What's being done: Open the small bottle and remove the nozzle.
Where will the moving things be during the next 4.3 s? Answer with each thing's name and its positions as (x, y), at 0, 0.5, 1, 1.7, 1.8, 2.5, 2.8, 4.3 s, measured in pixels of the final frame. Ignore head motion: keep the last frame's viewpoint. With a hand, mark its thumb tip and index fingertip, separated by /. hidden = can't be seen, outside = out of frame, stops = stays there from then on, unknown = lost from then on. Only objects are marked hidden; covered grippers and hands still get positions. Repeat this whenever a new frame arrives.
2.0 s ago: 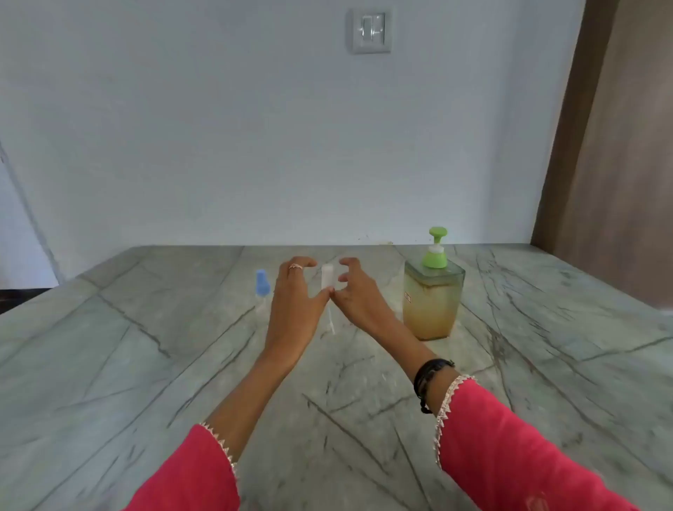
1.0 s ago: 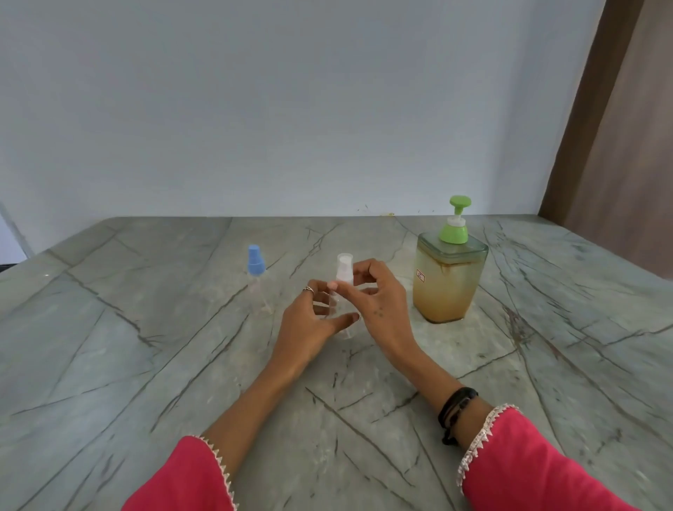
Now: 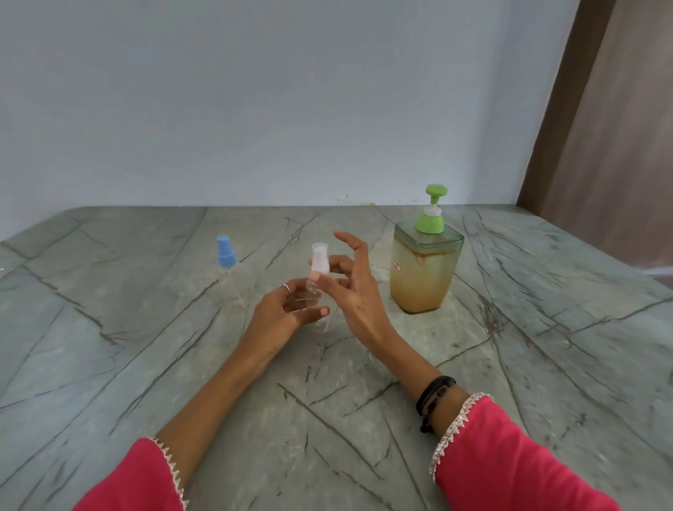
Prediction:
white spray nozzle with tube: (320, 259) (321, 261) (327, 258) (337, 246) (348, 238) (347, 261) (340, 274) (296, 256)
small clear bottle: (321, 303) (321, 305) (320, 300) (323, 302) (324, 298) (312, 298) (312, 298) (306, 293)
left hand: (328, 304)/(318, 278) (330, 304)/(316, 275) (332, 303)/(321, 274) (331, 302)/(325, 278) (331, 301)/(323, 277) (324, 300)/(307, 280) (326, 303)/(310, 280) (321, 301)/(304, 271)
right hand: (310, 271)/(332, 232) (302, 275)/(335, 233) (312, 271)/(336, 234) (332, 255)/(359, 223) (344, 246)/(370, 218) (343, 264)/(352, 266) (337, 279)/(351, 258) (306, 264)/(310, 238)

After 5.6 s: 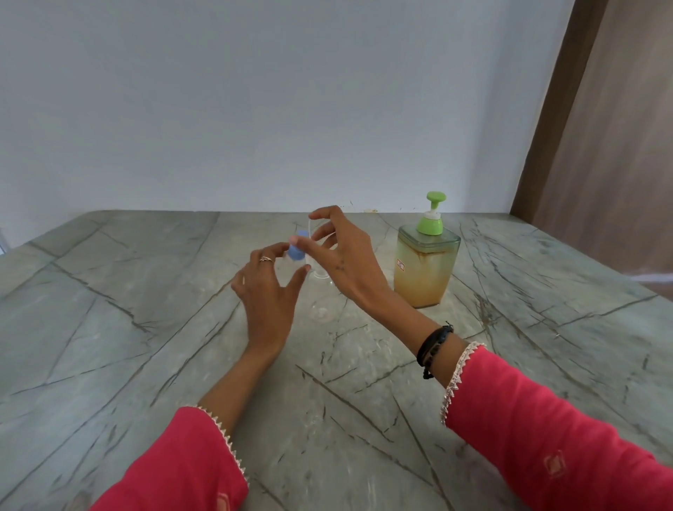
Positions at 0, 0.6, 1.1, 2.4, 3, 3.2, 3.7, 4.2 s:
blue spray nozzle with tube: (299, 244) (316, 237) (333, 246) (351, 217) (326, 278) (324, 277) (323, 275) (329, 274)
small clear bottle: (284, 272) (293, 264) (301, 264) (266, 262) (270, 267) (271, 266) (271, 266) (286, 263)
left hand: (305, 264)/(285, 247) (320, 259)/(291, 233) (325, 265)/(296, 235) (284, 260)/(250, 244) (287, 265)/(254, 248) (288, 265)/(255, 247) (288, 265)/(254, 246) (306, 262)/(277, 242)
right hand: (294, 236)/(309, 223) (309, 247)/(307, 219) (307, 262)/(308, 222) (341, 215)/(348, 211) (333, 276)/(333, 273) (333, 274)/(331, 271) (327, 272)/(329, 271) (341, 264)/(335, 263)

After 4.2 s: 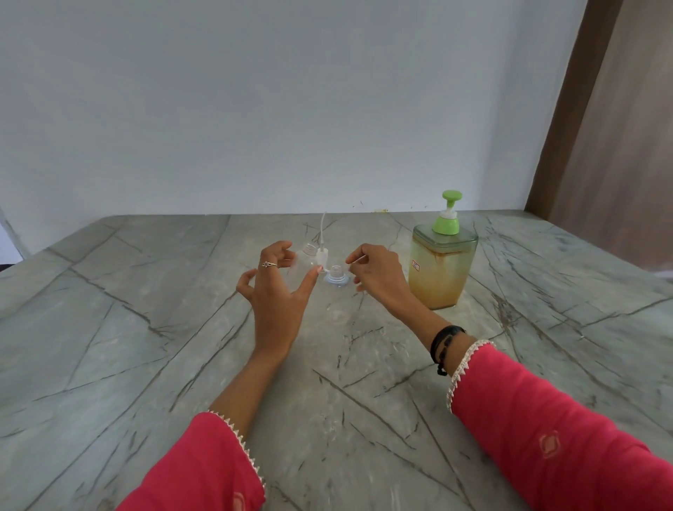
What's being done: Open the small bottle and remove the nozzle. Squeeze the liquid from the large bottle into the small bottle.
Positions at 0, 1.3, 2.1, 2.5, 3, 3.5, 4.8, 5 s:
small clear bottle: (300, 266) (402, 260) (387, 264) (374, 258) (413, 255) (422, 254) stops
large soap bottle with green pump: (442, 267) (436, 271) (433, 298) (449, 309) (449, 312) stops
left hand: (320, 265)/(290, 245) (428, 264)/(397, 224) (410, 264)/(383, 232) (393, 255)/(364, 229) (439, 257)/(422, 234) (453, 249)/(441, 226) (452, 251)/(432, 218) (453, 253)/(434, 223)
right hand: (355, 266)/(348, 264) (435, 205)/(453, 209) (441, 229)/(424, 220) (458, 234)/(466, 196) (448, 247)/(461, 214) (449, 243)/(460, 218) (444, 250)/(453, 221) (448, 251)/(458, 233)

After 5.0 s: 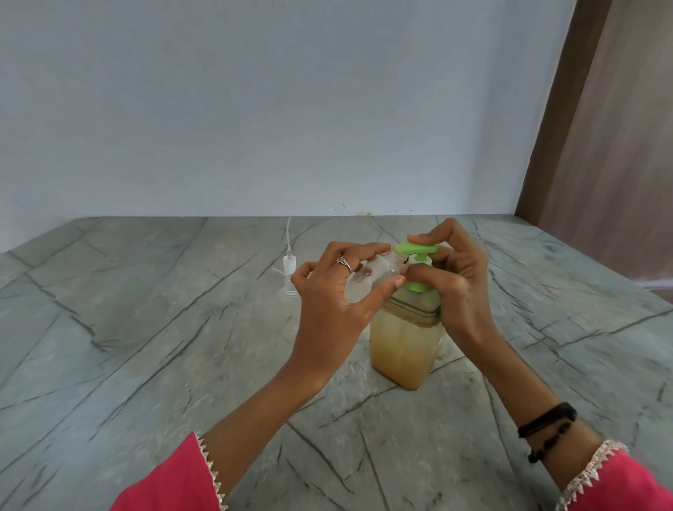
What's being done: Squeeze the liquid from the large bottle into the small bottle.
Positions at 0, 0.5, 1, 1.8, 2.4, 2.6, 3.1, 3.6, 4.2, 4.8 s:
left hand: (403, 269)/(384, 235) (403, 266)/(384, 229) (406, 271)/(390, 236) (405, 273)/(390, 236) (404, 265)/(381, 219) (407, 271)/(385, 224) (405, 265)/(382, 221) (405, 265)/(385, 221) (406, 272)/(394, 232) (405, 272)/(393, 233)
right hand: (403, 266)/(412, 246) (398, 265)/(408, 231) (405, 266)/(414, 248) (405, 267)/(416, 254) (406, 260)/(413, 242) (410, 262)/(420, 258) (407, 260)/(412, 244) (402, 259)/(414, 234) (405, 259)/(416, 251) (406, 260)/(416, 250)

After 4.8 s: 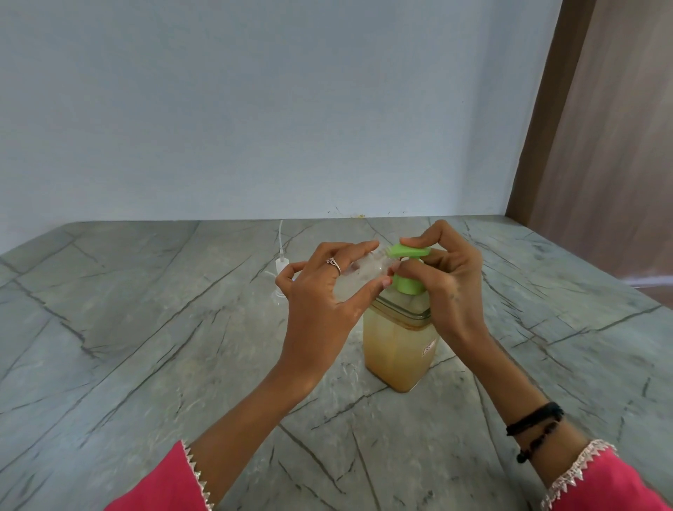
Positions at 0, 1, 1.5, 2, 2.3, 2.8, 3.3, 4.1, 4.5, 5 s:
right hand: (395, 261)/(404, 251) (395, 256)/(403, 235) (396, 261)/(407, 257) (425, 228)/(389, 250) (399, 230)/(390, 261) (400, 234)/(393, 234) (399, 253)/(395, 237) (414, 241)/(393, 234) (415, 232)/(402, 251) (417, 242)/(401, 247)

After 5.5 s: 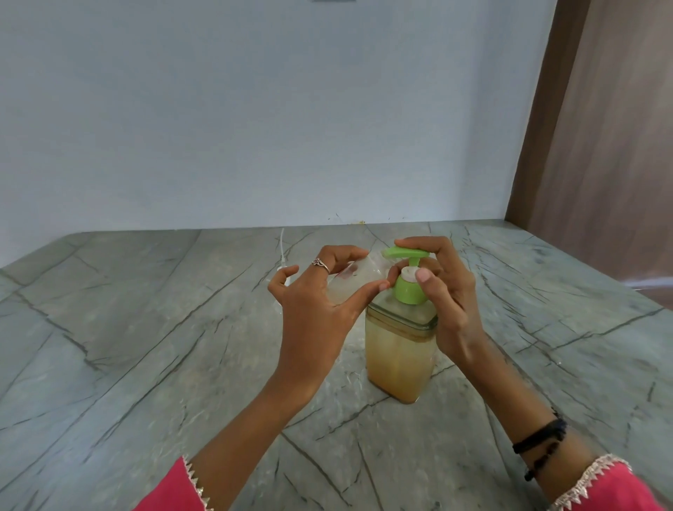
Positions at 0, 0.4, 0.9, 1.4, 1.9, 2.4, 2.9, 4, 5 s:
left hand: (396, 279)/(372, 249) (399, 286)/(374, 256) (390, 280)/(370, 252) (388, 282)/(368, 252) (386, 281)/(366, 252) (384, 286)/(367, 256) (386, 282)/(365, 252) (388, 287)/(367, 258) (387, 294)/(368, 264)
right hand: (413, 260)/(396, 240) (413, 245)/(406, 260) (372, 325)/(397, 238) (378, 318)/(395, 246) (377, 318)/(395, 242) (379, 317)/(397, 253) (397, 270)/(394, 242) (411, 259)/(398, 247) (407, 252)/(404, 269)

